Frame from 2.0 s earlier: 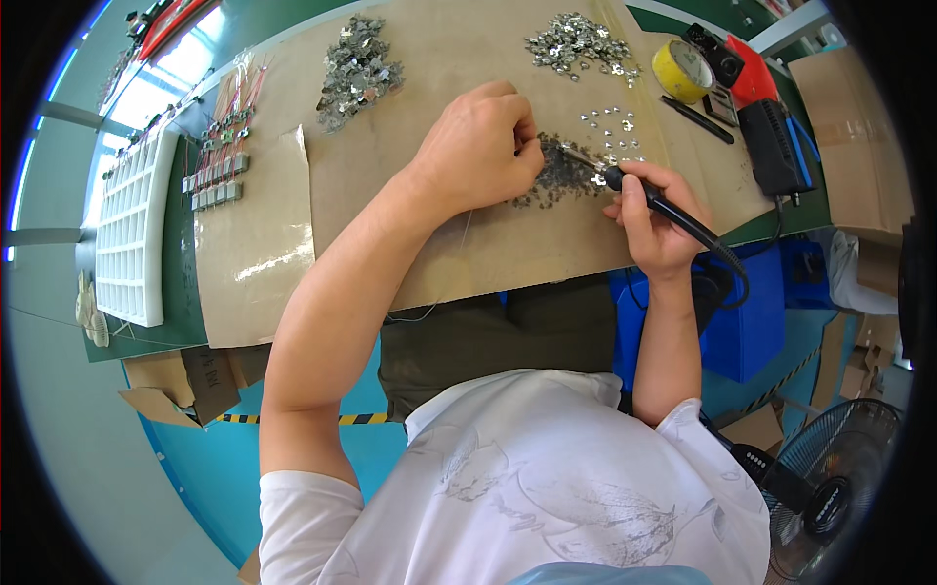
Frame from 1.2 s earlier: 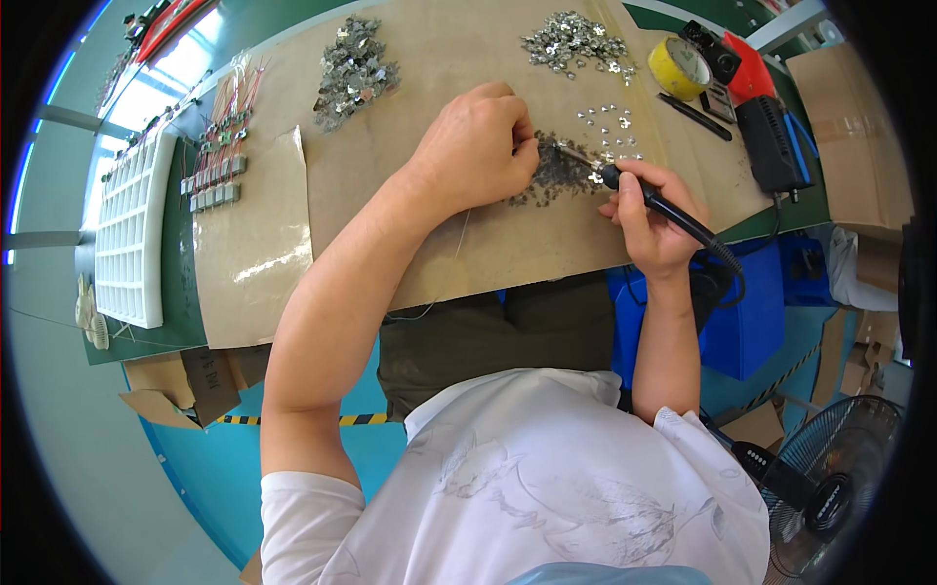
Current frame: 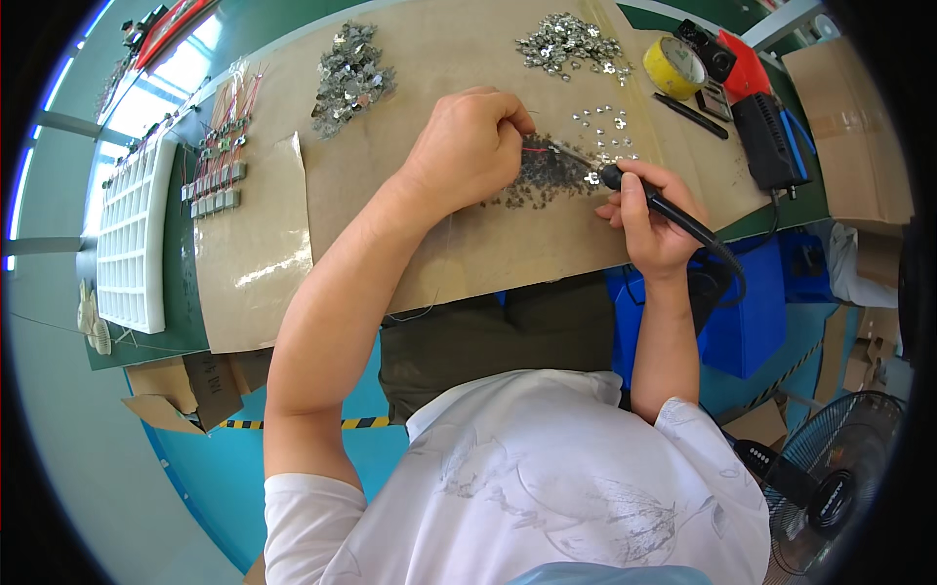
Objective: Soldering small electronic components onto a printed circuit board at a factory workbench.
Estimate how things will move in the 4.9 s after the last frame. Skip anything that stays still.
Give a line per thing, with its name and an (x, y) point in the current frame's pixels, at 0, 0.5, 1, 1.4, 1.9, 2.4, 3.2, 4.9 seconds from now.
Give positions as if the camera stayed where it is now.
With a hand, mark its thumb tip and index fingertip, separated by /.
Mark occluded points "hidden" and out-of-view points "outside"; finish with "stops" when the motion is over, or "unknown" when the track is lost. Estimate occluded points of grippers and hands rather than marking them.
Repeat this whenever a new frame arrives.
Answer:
black soldering iron: (643, 195) (639, 193) (638, 193) (638, 192) (638, 192) (636, 195) (687, 130) (450, 26)
left hand: (505, 121)/(520, 119) (524, 137)/(526, 129) (534, 146)/(530, 143) unknown
right hand: (622, 177)/(622, 166) (616, 176)/(616, 166) (618, 176)/(618, 166) (617, 176)/(618, 167) (617, 176)/(619, 164) (617, 179)/(617, 170) (668, 107)/(673, 77) (437, 48)/(409, 32)

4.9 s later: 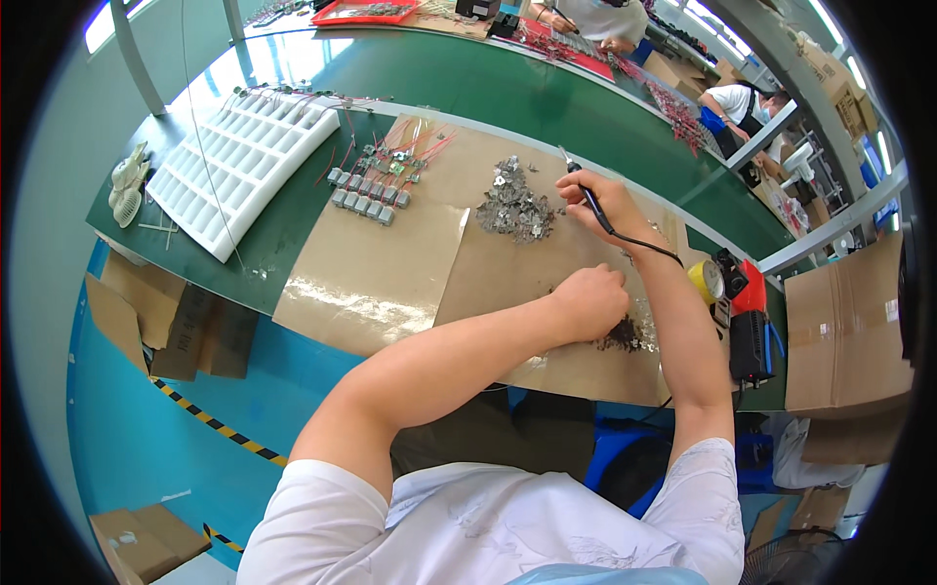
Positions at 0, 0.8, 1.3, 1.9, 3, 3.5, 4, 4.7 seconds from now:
black soldering iron: (589, 197) (677, 275) (666, 271) (666, 270) (627, 289) (630, 287) (637, 284) (640, 286)
small motor with red wires and green circuit board: hidden (614, 301) (577, 299) (596, 230) (658, 143) stops
small motor with red wires and green circuit board: hidden hidden hidden hidden (401, 195) (399, 192) (545, 291) (548, 338)
left hand: (602, 316)/(603, 309) (624, 294)/(618, 289) (618, 208)/(599, 236) (566, 223)/(544, 225) (390, 210)/(371, 201) (384, 216)/(371, 210) (509, 301)/(504, 285) (313, 181)/(307, 182)
right hand: (572, 207)/(562, 185) (652, 261)/(660, 247) (646, 261)/(655, 247) (654, 262)/(662, 247) (617, 290)/(616, 277) (616, 289)/(617, 274) stops

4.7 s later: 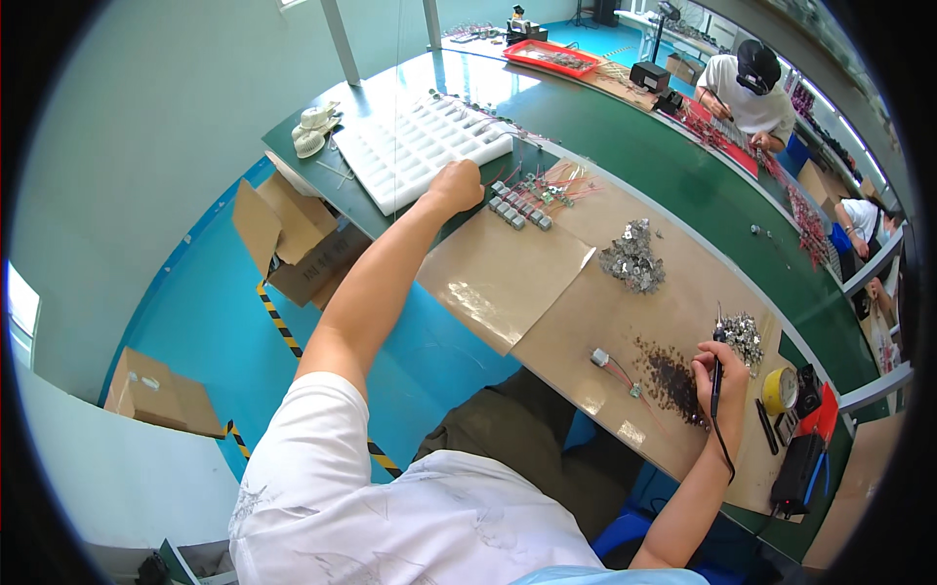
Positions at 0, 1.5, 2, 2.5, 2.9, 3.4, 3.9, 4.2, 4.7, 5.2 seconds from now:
black soldering iron: (717, 369) (720, 387) (714, 366) (709, 373) (692, 366) (707, 374) (716, 424) (707, 423) stops
left hand: (477, 187)/(471, 187) (322, 138)/(312, 139) (441, 202)/(448, 211) (726, 342)/(741, 330) (673, 293)/(665, 295) (678, 308)/(668, 308) (671, 338)/(666, 334) (669, 345)/(664, 339) stops
right hand: (701, 363)/(705, 346) (705, 373)/(708, 359) (698, 361)/(700, 347) (697, 367)/(699, 350) (684, 366)/(684, 352) (696, 371)/(703, 349) (707, 409)/(718, 398) (701, 406)/(707, 398) stops

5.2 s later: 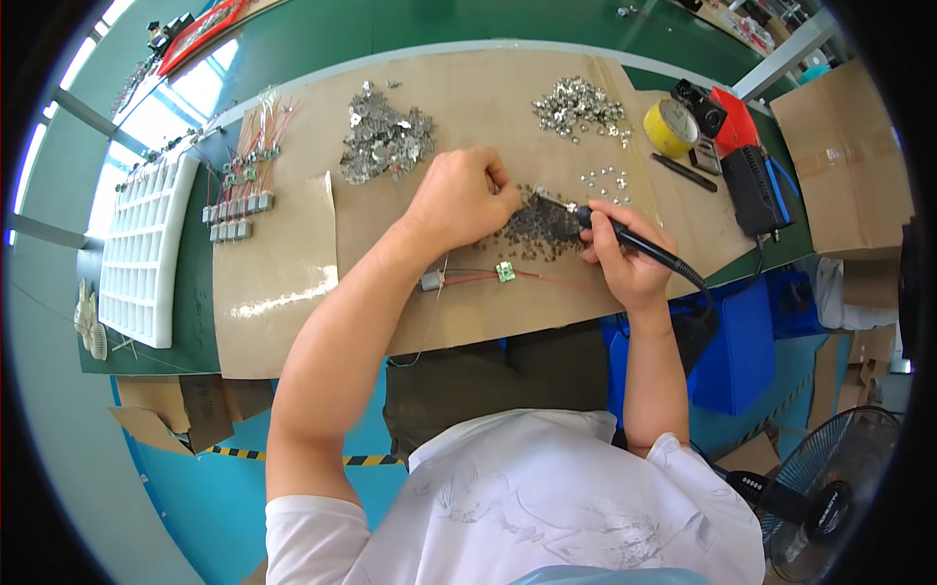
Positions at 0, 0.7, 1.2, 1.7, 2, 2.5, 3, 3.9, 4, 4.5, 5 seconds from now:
black soldering iron: (616, 231) (618, 229) (617, 231) (621, 229) (624, 228) (625, 243) (585, 274) (596, 244) (583, 241) (582, 193) (577, 199)
thin solder wire: (444, 273) (443, 272) (444, 276) (447, 276) (450, 268) (463, 260) (452, 262) (439, 277) (437, 275) (450, 282) (448, 272)
small motor with red wires and green circuit board: (468, 275) (468, 275) (468, 275) (468, 275) (468, 275) (468, 275) (468, 275) (480, 249) (475, 247) (467, 256) (461, 256)
left hand: (504, 190)/(496, 187) (507, 190)/(497, 186) (509, 191)/(499, 186) (514, 191)/(502, 185) (511, 182)/(499, 179) (516, 165)/(502, 166) (492, 172)/(511, 180) (523, 218)/(517, 215) (519, 214)/(513, 212) (519, 216)/(511, 205) (520, 219)/(513, 213)

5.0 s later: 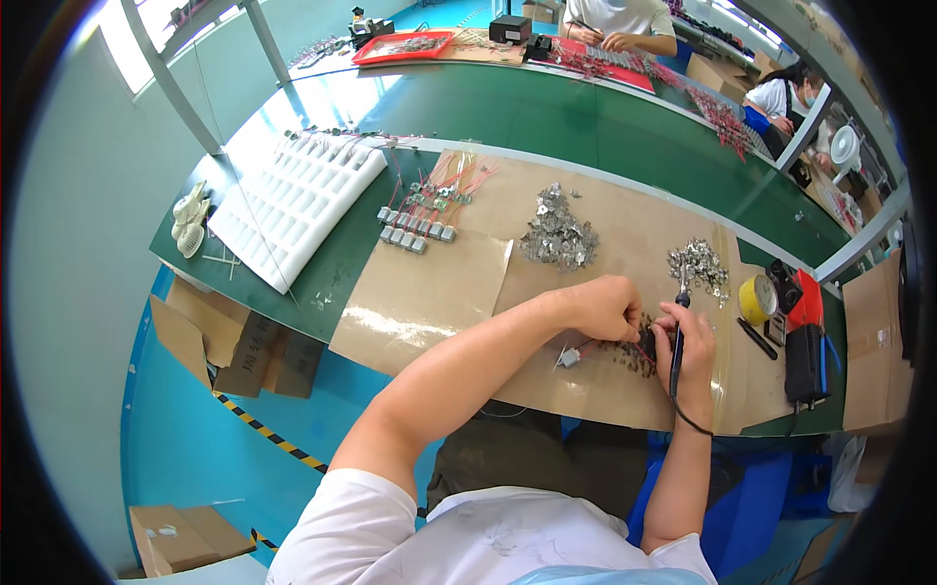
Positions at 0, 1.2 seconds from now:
black soldering iron: (678, 336) (705, 376)
right hand: (664, 327)/(668, 306) (691, 364)/(697, 346)

